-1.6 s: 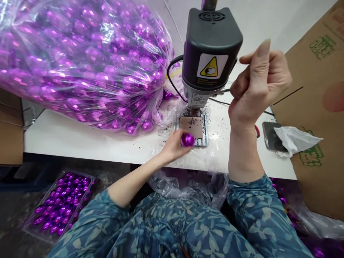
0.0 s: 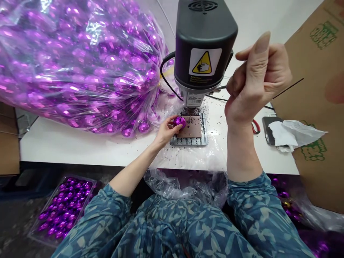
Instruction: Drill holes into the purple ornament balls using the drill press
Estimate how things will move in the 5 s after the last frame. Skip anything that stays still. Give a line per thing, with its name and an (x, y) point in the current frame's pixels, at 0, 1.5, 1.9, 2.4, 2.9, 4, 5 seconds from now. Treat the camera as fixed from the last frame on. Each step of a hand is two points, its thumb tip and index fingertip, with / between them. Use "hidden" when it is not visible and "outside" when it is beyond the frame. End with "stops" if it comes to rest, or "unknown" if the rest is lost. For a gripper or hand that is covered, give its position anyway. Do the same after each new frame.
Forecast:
drill press feed lever: (222, 87) (221, 93) (220, 95) (220, 98) (222, 85) (224, 82) (224, 86)
purple ornament ball: (180, 122) (189, 123) (189, 124) (189, 124) (188, 169) hidden hidden
purple ornament ball: hidden hidden hidden hidden hidden (174, 97) (186, 121)
left hand: (183, 126)/(179, 116) (192, 129)/(188, 119) (193, 128)/(187, 120) (193, 128)/(187, 120) (195, 175)/(191, 161) (176, 97)/(176, 94) (188, 126)/(184, 115)
right hand: (281, 36)/(235, 63) (258, 78)/(232, 92) (248, 98)/(227, 100) (237, 115)/(224, 111) (293, 18)/(240, 55) (268, 26)/(236, 55) (276, 24)/(235, 57)

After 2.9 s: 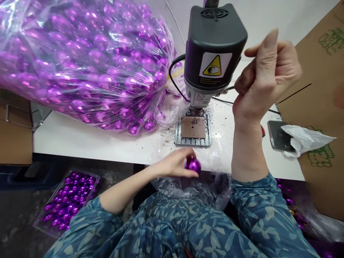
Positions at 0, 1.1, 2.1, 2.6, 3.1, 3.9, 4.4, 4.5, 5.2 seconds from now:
drill press feed lever: (230, 88) (231, 85) (231, 89) (231, 89) (228, 94) (227, 99) (231, 88) (230, 87) (232, 83)
purple ornament ball: hidden (180, 99) (190, 122) (194, 124) (194, 124) (194, 125) (189, 136) (188, 180) hidden
left hand: (198, 175)/(194, 161) (182, 99)/(182, 95) (192, 127)/(189, 116) (197, 131)/(193, 118) (198, 131)/(193, 119) (198, 131)/(192, 119) (195, 146)/(192, 133) (192, 189)/(202, 176) unknown
right hand: (299, 30)/(248, 60) (275, 35)/(244, 60) (283, 34)/(243, 62) (287, 43)/(244, 69) (264, 82)/(238, 94) (243, 114)/(229, 112) (329, 9)/(248, 56) (309, 22)/(247, 60) (278, 26)/(243, 60)

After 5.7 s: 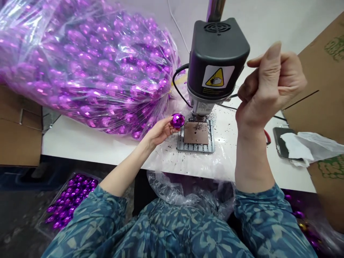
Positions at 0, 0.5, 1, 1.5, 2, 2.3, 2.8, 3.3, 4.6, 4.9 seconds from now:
drill press feed lever: (234, 96) (234, 99) (237, 100) (237, 100) (234, 103) (232, 103) (232, 107) (232, 102) (235, 93) (235, 94)
purple ornament ball: (178, 120) (187, 135) (190, 129) (195, 131) (196, 130) (196, 130) (196, 130) (197, 129) hidden hidden
left hand: (174, 117)/(177, 117) (187, 134)/(185, 127) (192, 134)/(188, 125) (199, 136)/(196, 125) (201, 136)/(194, 125) (200, 136)/(194, 125) (200, 136)/(194, 126) (201, 136)/(194, 125) (194, 105)/(196, 102) (181, 108)/(183, 102)
right hand: (283, 44)/(247, 69) (294, 47)/(247, 72) (320, 57)/(247, 77) (318, 57)/(246, 77) (290, 63)/(243, 82) (270, 88)/(241, 101) (253, 112)/(236, 112) (272, 86)/(243, 95) (278, 39)/(247, 65) (280, 39)/(248, 67)

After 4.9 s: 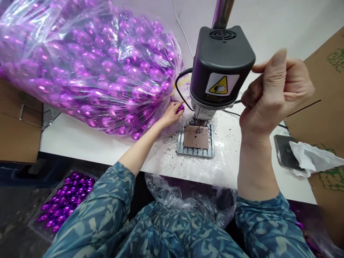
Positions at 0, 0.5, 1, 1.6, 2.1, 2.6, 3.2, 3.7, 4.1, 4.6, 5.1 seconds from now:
drill press feed lever: (238, 102) (236, 107) (237, 107) (237, 106) (235, 112) (233, 114) (232, 115) (237, 106) stops
purple ornament ball: (180, 108) (187, 137) (188, 131) (196, 133) (196, 133) (196, 133) (196, 133) (193, 143) hidden hidden hidden
left hand: (182, 111)/(184, 105) (190, 136)/(187, 134) (192, 136)/(188, 125) (200, 140)/(195, 128) (199, 141)/(195, 128) (201, 141)/(195, 129) (201, 141)/(194, 129) (199, 150)/(192, 138) (191, 198)/(194, 188) (169, 119)/(174, 120) (177, 120)/(175, 117)
right hand: (287, 52)/(252, 76) (284, 55)/(252, 76) (286, 60)/(252, 73) (285, 61)/(253, 76) (280, 88)/(249, 96) (265, 114)/(241, 114) (247, 136)/(232, 129) (296, 54)/(253, 76) (294, 57)/(255, 79) (292, 60)/(251, 79) (291, 58)/(252, 80)

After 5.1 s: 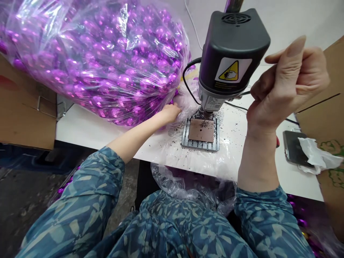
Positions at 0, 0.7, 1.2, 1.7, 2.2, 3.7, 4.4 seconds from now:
drill press feed lever: (246, 93) (246, 94) (246, 96) (247, 97) (247, 97) (241, 105) (247, 91)
purple ornament ball: hidden (187, 122) (188, 124) (196, 121) (200, 125) (202, 127) (196, 132)
left hand: (183, 113)/(181, 111) (182, 110)/(190, 116) (185, 115)/(189, 120) (198, 124)/(192, 117) (203, 130)/(198, 120) (206, 134)/(201, 123) (202, 138)/(198, 129)
right hand: (312, 37)/(266, 66) (316, 40)/(264, 69) (318, 45)/(263, 70) (312, 52)/(261, 73) (309, 49)/(262, 72) (257, 124)/(240, 118) (317, 17)/(270, 52)

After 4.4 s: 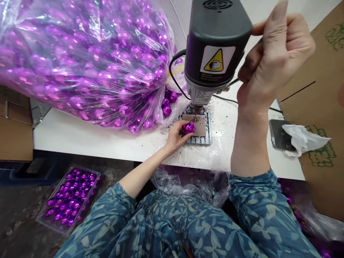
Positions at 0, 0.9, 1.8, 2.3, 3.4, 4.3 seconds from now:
drill press feed lever: (234, 82) (234, 82) (235, 83) (232, 88) (229, 96) (232, 85)
purple ornament ball: (167, 111) (164, 103) (192, 121) (194, 123) (194, 122) (184, 179)
left hand: (195, 133)/(190, 124) (172, 106)/(169, 96) (194, 128)/(189, 116) (198, 130)/(193, 117) (199, 129)/(193, 117) (192, 173)/(196, 162)
right hand: outside/(254, 40) (296, 1)/(252, 41) (286, 13)/(257, 44) (297, 34)/(254, 55) (251, 110)/(237, 106) (287, 18)/(255, 50)

